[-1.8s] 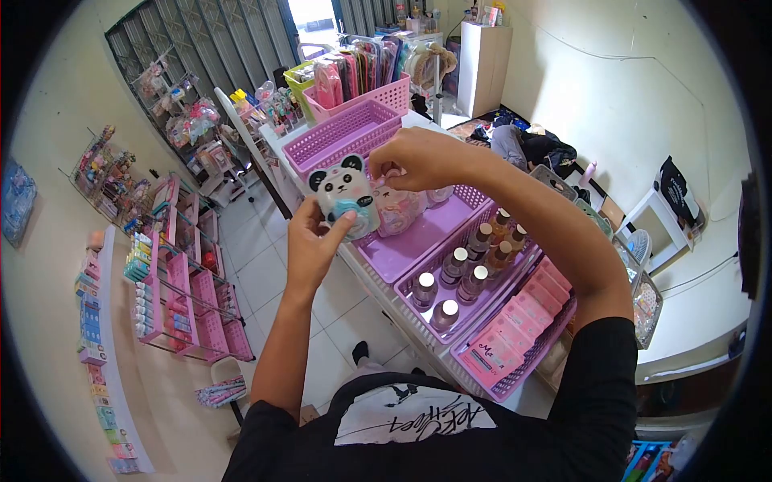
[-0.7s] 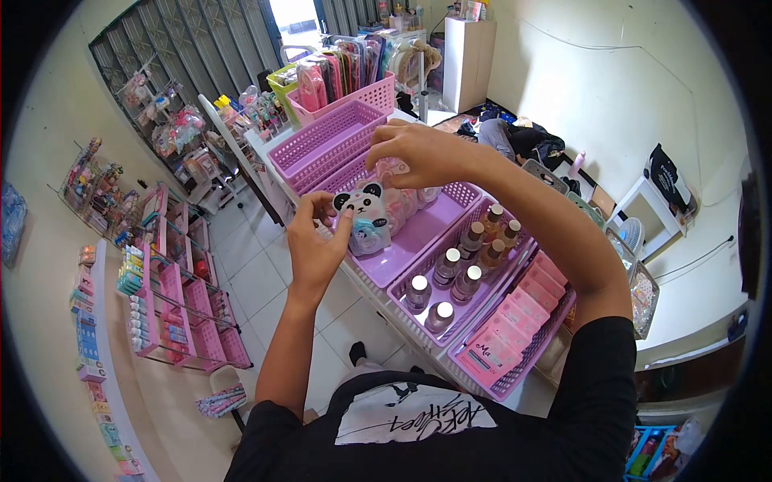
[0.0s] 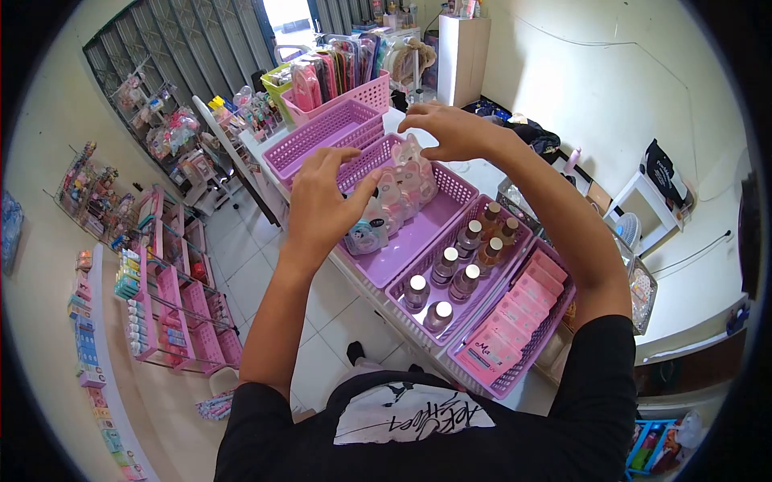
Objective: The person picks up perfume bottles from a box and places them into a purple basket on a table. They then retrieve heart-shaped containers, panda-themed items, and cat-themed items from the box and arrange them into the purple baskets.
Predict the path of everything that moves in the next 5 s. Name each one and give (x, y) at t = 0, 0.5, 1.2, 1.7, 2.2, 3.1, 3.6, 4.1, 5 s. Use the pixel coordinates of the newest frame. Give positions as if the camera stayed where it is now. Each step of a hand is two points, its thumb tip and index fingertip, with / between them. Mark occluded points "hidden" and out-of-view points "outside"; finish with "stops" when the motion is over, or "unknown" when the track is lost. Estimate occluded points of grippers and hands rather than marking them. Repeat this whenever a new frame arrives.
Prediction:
panda-shaped correction tape packs: (365, 227) (318, 248) (342, 217) (357, 216) (358, 221) (353, 220) (243, 203) hidden hidden
pink bunny-shaped correction tape packs: (407, 182) (412, 179) (393, 196) (399, 188) (401, 185) (397, 179) (397, 179) hidden hidden
left hand: (371, 174)/(356, 154) (373, 250)/(370, 207) (355, 211)/(349, 199) (353, 213)/(345, 189) (351, 201)/(342, 193) (341, 206)/(330, 190) (267, 307)/(268, 288) (228, 297)/(234, 292) (188, 269)/(190, 274)
right hand: (426, 152)/(405, 131) (434, 190)/(420, 171) (377, 184)/(369, 177) (402, 173)/(381, 159) (401, 163)/(379, 153) (396, 160)/(375, 138) (265, 262)/(233, 225) (311, 329)/(310, 339) (212, 207)/(217, 207)

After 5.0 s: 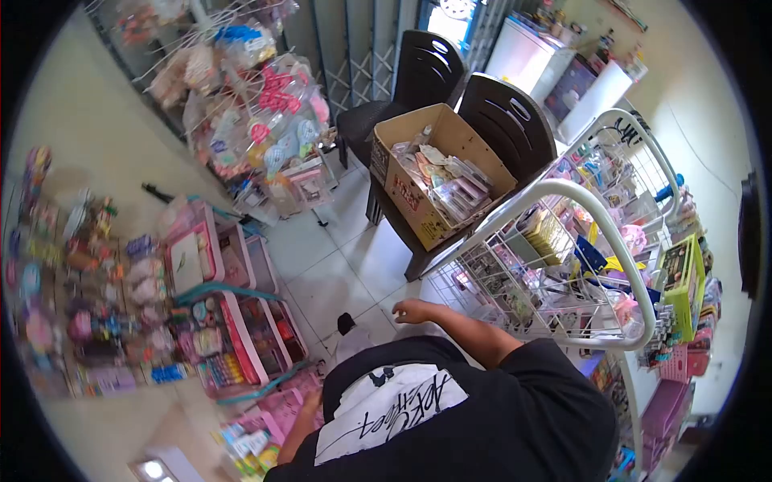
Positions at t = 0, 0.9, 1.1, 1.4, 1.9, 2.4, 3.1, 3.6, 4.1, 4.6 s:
cream cat-shaped correction tape pack: hidden (425, 157) (422, 131) (394, 115) (335, 164) (310, 186) (382, 263) (505, 448) (551, 481) (627, 477)
cream cat-shaped correction tape pack: hidden hidden hidden (452, 144) (452, 144) (447, 149) (408, 256) (518, 474) outside hidden
left hand: (322, 388)/(322, 389) (367, 159)/(370, 159) (389, 132)/(391, 134) (397, 113)/(401, 119) (339, 163)/(340, 165) (313, 184)/(315, 184) (383, 251)/(398, 261) (501, 456)/(500, 449) outside (628, 477)/(625, 478)
right hand: (394, 319)/(394, 310) (433, 153)/(440, 152) (434, 129)/(433, 134) (414, 116)/(409, 119) (421, 166)/(434, 159) (432, 160)/(440, 150) (374, 304)/(387, 279) (511, 468)/(524, 463) outside unknown

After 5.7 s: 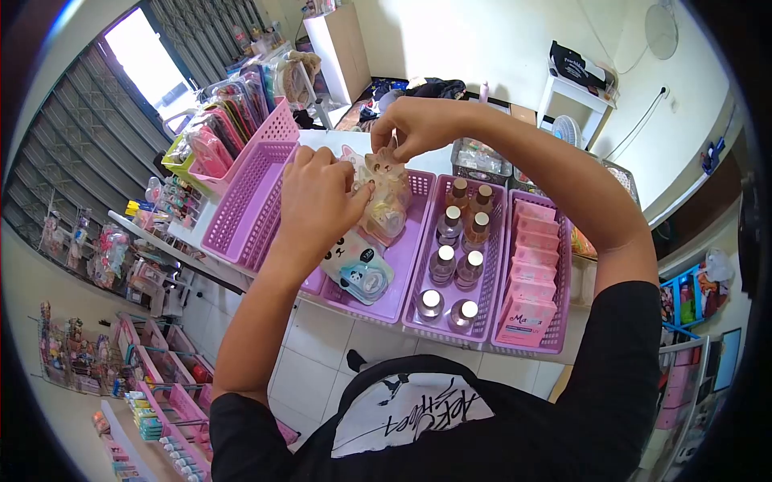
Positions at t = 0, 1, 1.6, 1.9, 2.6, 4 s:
panda-shaped correction tape packs: (357, 266) (354, 278) (335, 262) (331, 264) (330, 264) (254, 267)
pink bunny-shaped correction tape packs: (355, 169) (338, 226) (356, 226) (336, 207) stops
cream cat-shaped correction tape pack: (381, 211) (380, 231) (352, 208) (370, 212) (361, 214) (261, 225)
cream cat-shaped correction tape pack: (390, 181) (387, 222) (372, 203) (377, 196) (370, 197) (262, 204)
left hand: (367, 188)/(342, 184) (335, 273)/(309, 279) (340, 254)/(316, 231) (331, 254)/(316, 233) (323, 263)/(310, 238) (271, 387)/(276, 351)
right hand: (396, 159)/(386, 153) (358, 221)/(316, 202) (369, 208)/(315, 175) (371, 197)/(334, 179) (382, 211)/(322, 183) (349, 362)/(288, 307)

